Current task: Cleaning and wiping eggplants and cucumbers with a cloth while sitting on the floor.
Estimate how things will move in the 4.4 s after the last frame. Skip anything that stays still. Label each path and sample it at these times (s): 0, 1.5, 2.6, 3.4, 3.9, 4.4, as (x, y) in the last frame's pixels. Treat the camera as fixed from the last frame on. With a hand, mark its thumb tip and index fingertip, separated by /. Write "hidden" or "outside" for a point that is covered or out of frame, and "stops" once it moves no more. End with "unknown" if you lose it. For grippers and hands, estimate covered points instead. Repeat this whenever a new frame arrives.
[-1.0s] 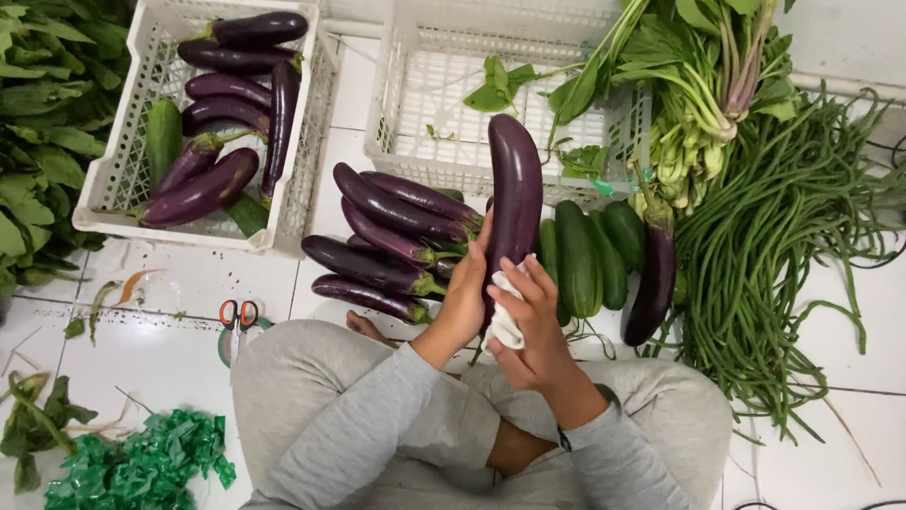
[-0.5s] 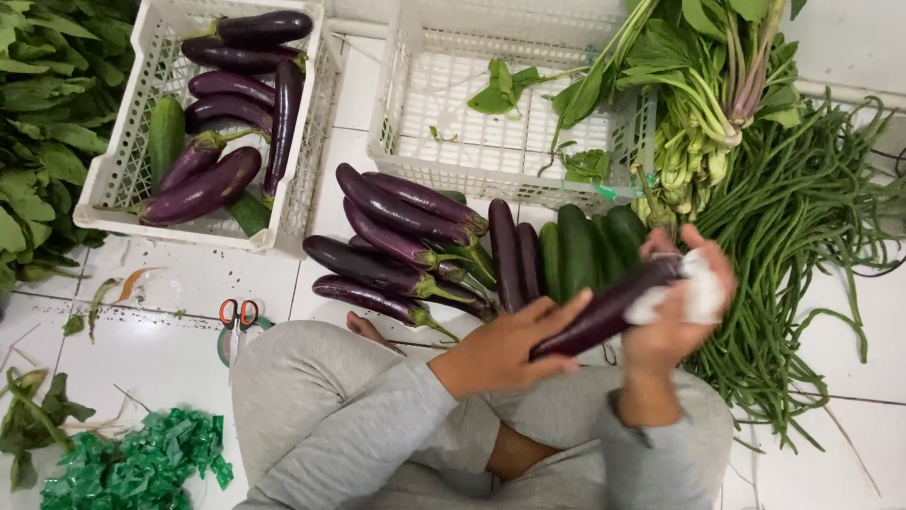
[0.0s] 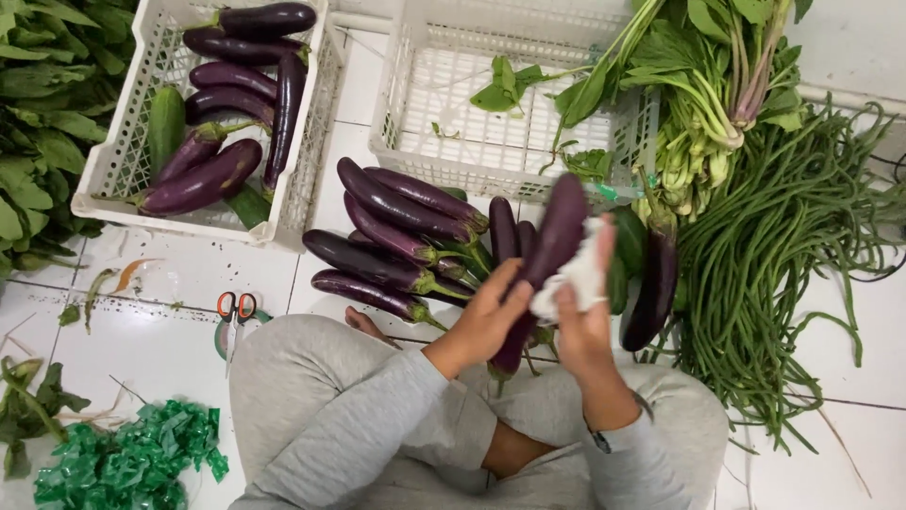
long purple eggplant: (545, 266) (210, 113) stops
white cloth: (578, 278) (542, 264) (513, 300) (531, 317) (545, 326) (607, 359)
slender purple eggplant: (504, 241) (504, 241) (504, 241) (498, 250) (515, 248) (566, 340)
left hand: (531, 288)/(542, 266) (194, 143)/(179, 123) (466, 254)/(464, 233) (515, 265)/(478, 238) (505, 277)/(501, 245) (557, 424)/(544, 312)
right hand: (572, 272)/(585, 245) (549, 274)/(569, 236) (489, 309)/(528, 289) (496, 321)/(510, 292) (505, 330)/(517, 299) (601, 351)/(585, 309)

